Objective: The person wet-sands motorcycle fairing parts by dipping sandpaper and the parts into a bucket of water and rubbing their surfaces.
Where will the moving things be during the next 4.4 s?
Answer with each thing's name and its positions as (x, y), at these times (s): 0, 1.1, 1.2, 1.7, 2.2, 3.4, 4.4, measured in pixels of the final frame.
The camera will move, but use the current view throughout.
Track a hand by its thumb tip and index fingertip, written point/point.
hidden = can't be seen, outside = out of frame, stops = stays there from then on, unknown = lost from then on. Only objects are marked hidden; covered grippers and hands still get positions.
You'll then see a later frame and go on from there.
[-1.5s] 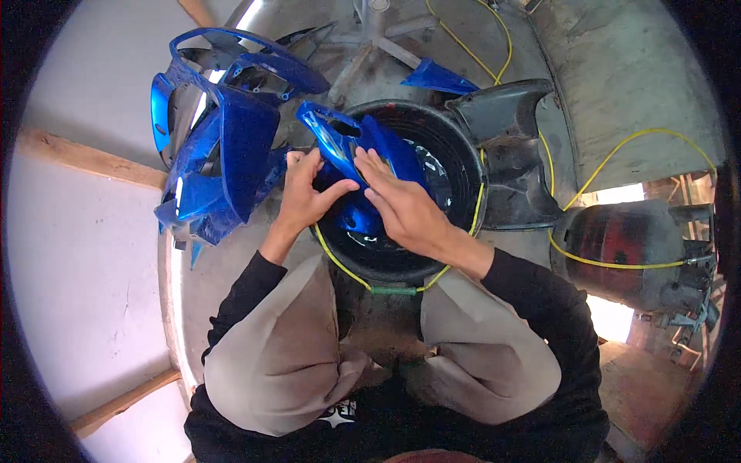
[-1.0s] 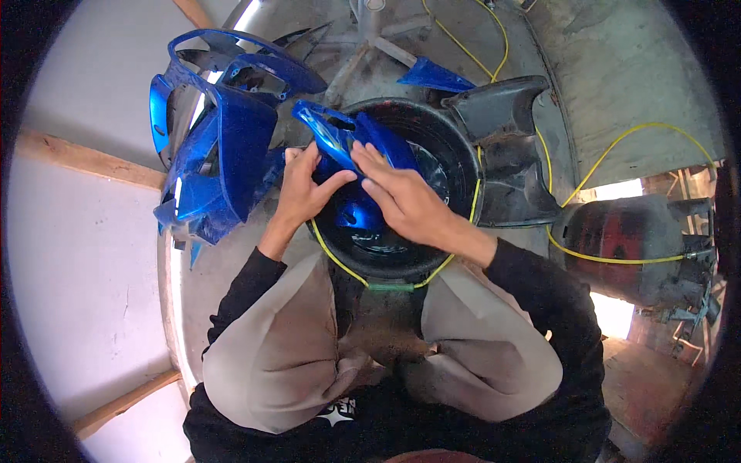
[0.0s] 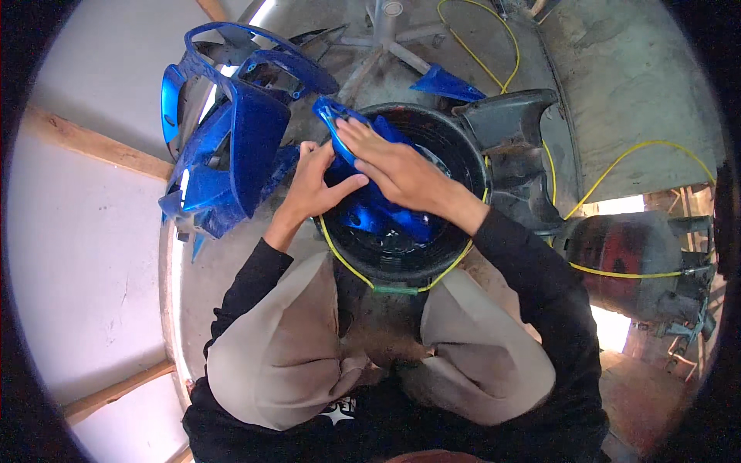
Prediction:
glossy blue fairing piece with an oval opening: (361, 191) (383, 177) (385, 173) (379, 169) (379, 165) (379, 165) (393, 181)
dark gray sandpaper sheet: hidden (409, 126) (425, 117) hidden hidden hidden (385, 89)
left hand: (365, 177)/(352, 148) (363, 177)/(354, 153) (361, 172)/(355, 146) (360, 173)/(368, 135) (362, 177)/(367, 139) (368, 118)/(351, 49) (379, 102)/(380, 88)
right hand: (362, 165)/(342, 127) (425, 119)/(415, 102) (440, 106)/(433, 93) (377, 185)/(400, 107) (383, 176)/(399, 115) (389, 176)/(403, 119) (442, 154)/(440, 161)

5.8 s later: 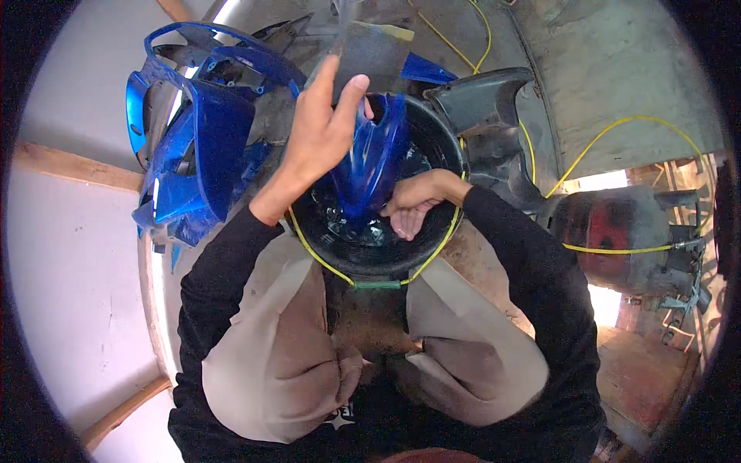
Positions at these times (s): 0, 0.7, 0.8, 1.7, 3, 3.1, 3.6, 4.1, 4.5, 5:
glossy blue fairing piece with an oval opening: (370, 156) (357, 152) (359, 150) (360, 153) (361, 152) (360, 148) (356, 147) (343, 153) (359, 151) (356, 151)
dark gray sandpaper sheet: (374, 58) (352, 59) (353, 56) (324, 45) (304, 49) (300, 49) (299, 53) (306, 54) (315, 52) (310, 55)
left hand: (364, 75)/(363, 66) (341, 70)/(352, 52) (341, 70)/(355, 53) (317, 60)/(315, 55) (296, 59)/(307, 54) (294, 62)/(303, 57) (299, 68)/(302, 66) (309, 71)/(309, 69) (317, 71)/(319, 62) (311, 75)/(311, 70)
right hand: (379, 209)/(399, 228) (382, 157)/(390, 181) (387, 176)/(398, 195) (325, 54)/(329, 102) (333, 56)/(331, 100) (331, 37)/(320, 73) (405, 208)/(408, 203) (350, 139)/(360, 172) (374, 187)/(386, 202) (394, 208)/(403, 223)

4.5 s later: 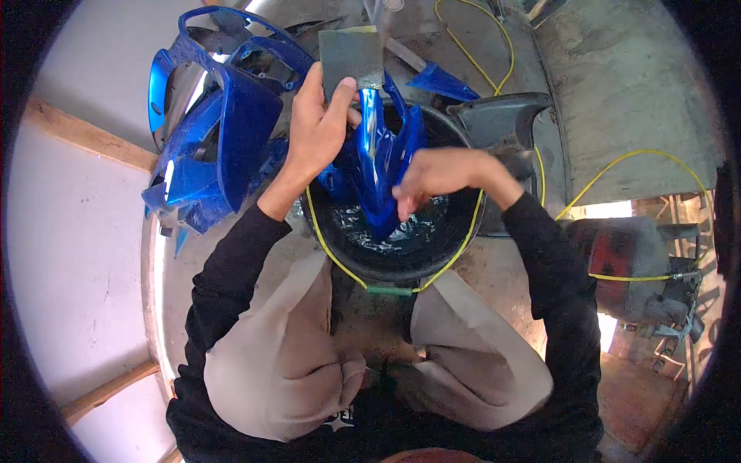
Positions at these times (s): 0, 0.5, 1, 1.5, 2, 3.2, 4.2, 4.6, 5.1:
glossy blue fairing piece with an oval opening: (383, 160) (381, 160) (384, 164) (386, 160) (372, 162) (358, 173) (355, 158) (359, 173) (351, 169)
dark gray sandpaper sheet: (351, 58) (345, 60) (349, 57) (384, 65) (381, 150) (355, 146) (362, 184) (336, 115) (351, 140)
left hand: (352, 78)/(353, 69) (345, 81)/(344, 76) (347, 76)/(348, 71) (361, 90)/(358, 84) (352, 99)/(339, 58) (315, 119)/(295, 91) (317, 125)/(307, 93) (321, 120)/(309, 89) (318, 113)/(297, 85)
right hand: (393, 196)/(401, 212) (405, 219)/(412, 234) (383, 109)/(372, 115) (371, 91)/(376, 72) (393, 162)/(385, 118) (378, 177)/(361, 144) (388, 196)/(369, 165) (364, 142)/(352, 118) (374, 163)/(361, 131)

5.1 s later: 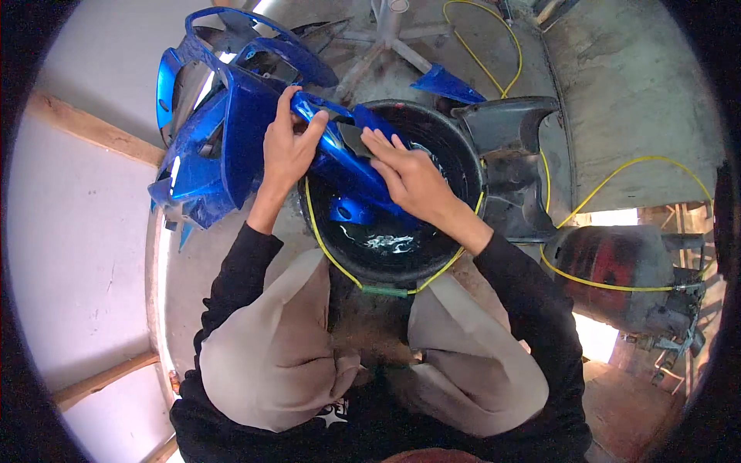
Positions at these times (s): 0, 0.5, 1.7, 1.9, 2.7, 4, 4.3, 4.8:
glossy blue fairing piece with an oval opening: (354, 168) (366, 145) (372, 141) (362, 141) (373, 170) (392, 160) stops
dark gray sandpaper sheet: (353, 139) (341, 171) (337, 167) (337, 165) (356, 146) (373, 176) (375, 181) (376, 155)
left hand: (322, 112)/(302, 84) (317, 115)/(303, 88) (319, 115)/(301, 85) (309, 116)/(289, 83) (347, 171)/(356, 154) (345, 176)/(355, 172) (343, 194)/(357, 188) (348, 181)/(355, 176)
right hand: (376, 163)/(364, 131) (369, 191)/(346, 159) (363, 188)/(343, 156) (361, 185)/(345, 151) (379, 206)/(403, 140) (410, 155)/(418, 135) (408, 159)/(426, 136) (402, 155)/(417, 123)

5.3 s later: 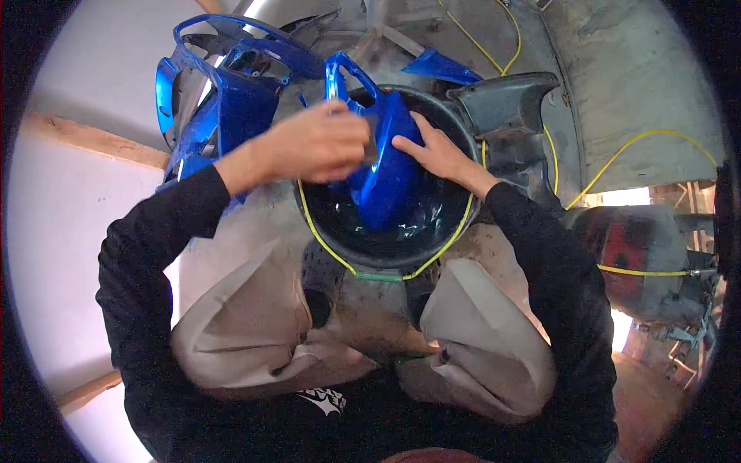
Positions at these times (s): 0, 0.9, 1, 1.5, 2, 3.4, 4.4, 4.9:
glossy blue fairing piece with an oval opening: (386, 150) (378, 147) (379, 147) (375, 150) stops
dark gray sandpaper sheet: (366, 139) (354, 132) (354, 129) (349, 124) (360, 158) (311, 95) (346, 145) (331, 114)
left hand: (346, 167)/(346, 155) (331, 157)/(361, 141) (337, 151)/(363, 130) (337, 144)/(358, 125) (349, 189)/(359, 174) (323, 123)/(341, 99) (339, 175)/(358, 152) (336, 142)/(347, 122)
right hand: (391, 142)/(403, 112) (394, 154)/(407, 100) (393, 165)/(410, 100) (392, 173)/(405, 102) stops

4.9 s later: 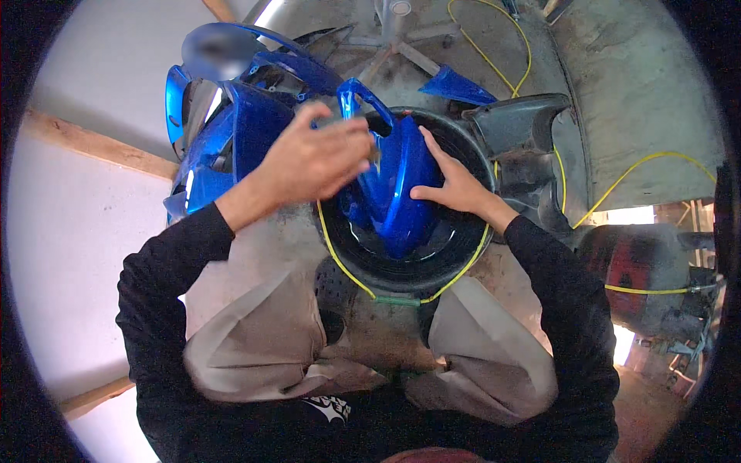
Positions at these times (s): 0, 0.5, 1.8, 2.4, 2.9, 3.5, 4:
dark gray sandpaper sheet: (353, 137) (380, 185) (365, 140) (384, 191) (388, 159) (345, 121) (388, 184)
left hand: (358, 166)/(370, 146) (366, 213)/(385, 197) (354, 164)/(367, 155) (360, 212)/(377, 208) (367, 188)/(371, 180) (354, 150)/(364, 137) (363, 209)/(381, 197)

